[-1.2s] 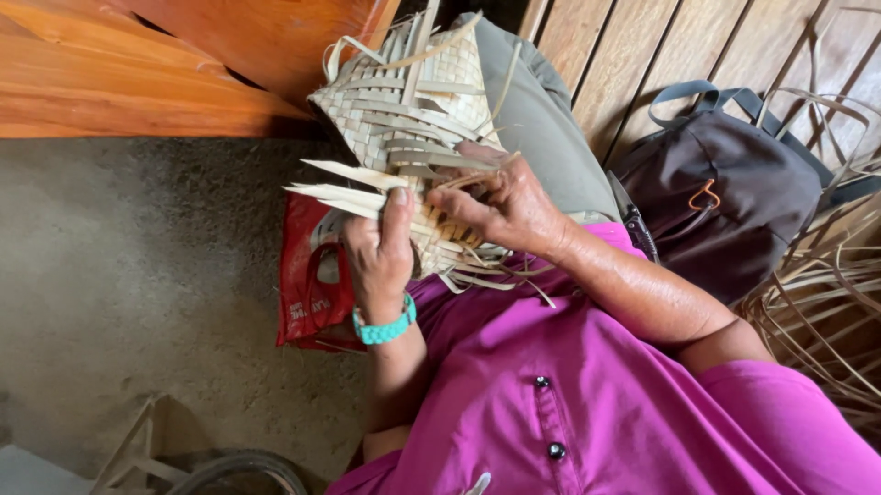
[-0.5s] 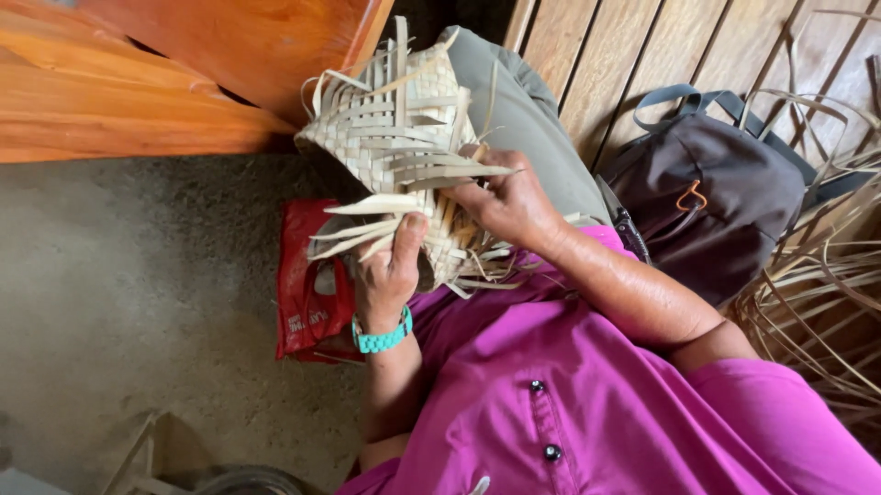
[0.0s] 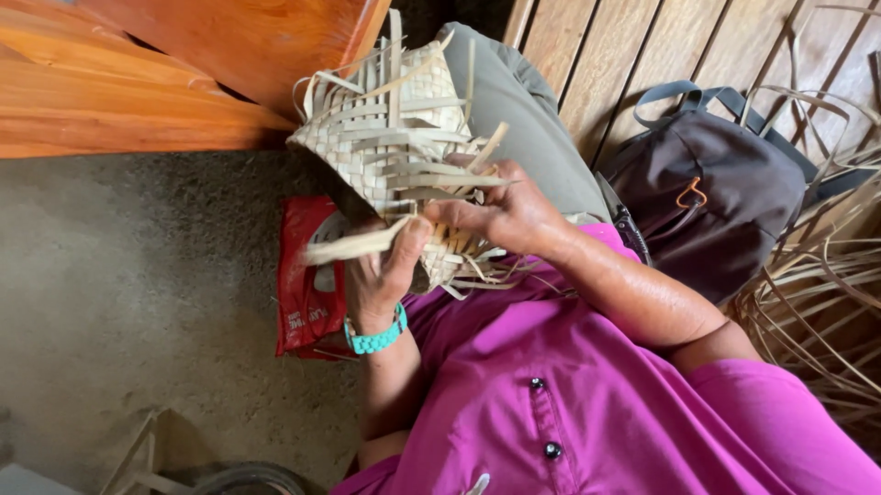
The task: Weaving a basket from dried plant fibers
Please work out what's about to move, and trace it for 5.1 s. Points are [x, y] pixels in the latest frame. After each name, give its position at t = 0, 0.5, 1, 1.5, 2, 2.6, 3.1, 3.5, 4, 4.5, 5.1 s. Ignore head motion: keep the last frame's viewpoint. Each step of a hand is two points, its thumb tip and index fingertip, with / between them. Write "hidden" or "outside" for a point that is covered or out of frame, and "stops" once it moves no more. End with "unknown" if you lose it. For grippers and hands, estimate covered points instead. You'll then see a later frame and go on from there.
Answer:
partly woven palm-leaf basket: [399, 154] [402, 160] [392, 165] [409, 154] [408, 156] [401, 160] [388, 150] [396, 151] [397, 167] [397, 145] [396, 136]
left hand: [417, 231]/[402, 217] [408, 211]/[419, 226] [425, 231]/[422, 223] [409, 217]/[398, 216] [415, 214]/[407, 205] [412, 207]/[416, 199] [420, 216]/[421, 208] [434, 221]/[412, 203] [440, 218]/[434, 209] [398, 198]/[391, 192] [429, 205]/[395, 188]
right hand: [430, 221]/[429, 198] [430, 202]/[432, 198] [452, 203]/[453, 208] [443, 223]/[447, 218] [436, 240]/[445, 221] [438, 205]/[448, 207] [450, 207]/[452, 199] [451, 218]/[461, 216] [466, 183]/[464, 188] [433, 213]/[435, 219] [427, 220]/[429, 209]

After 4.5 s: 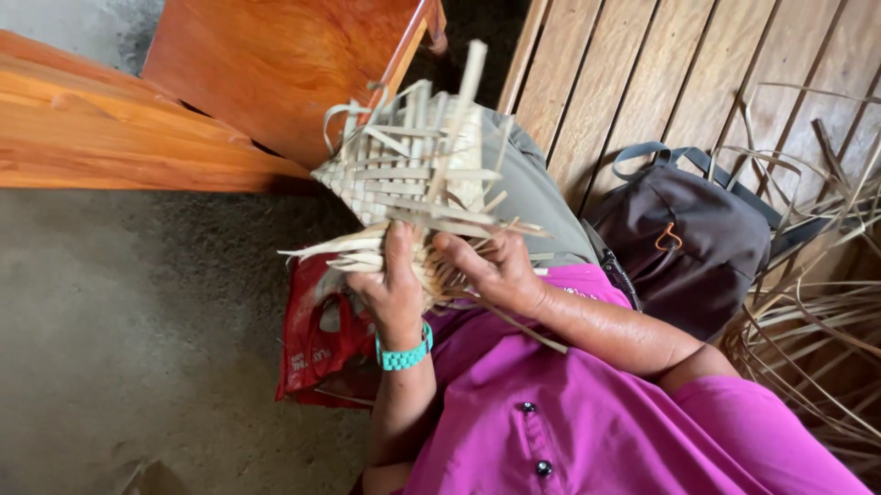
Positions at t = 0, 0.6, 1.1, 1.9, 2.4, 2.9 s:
left hand: [409, 232]/[402, 227] [436, 240]/[406, 225] [436, 248]/[434, 246] [438, 254]/[425, 239] [444, 254]/[424, 243] [411, 244]/[402, 235]
right hand: [439, 244]/[441, 249] [435, 247]/[437, 237] [448, 230]/[456, 232] [463, 234]/[450, 231] [455, 236]/[465, 233] [451, 248]/[453, 241]

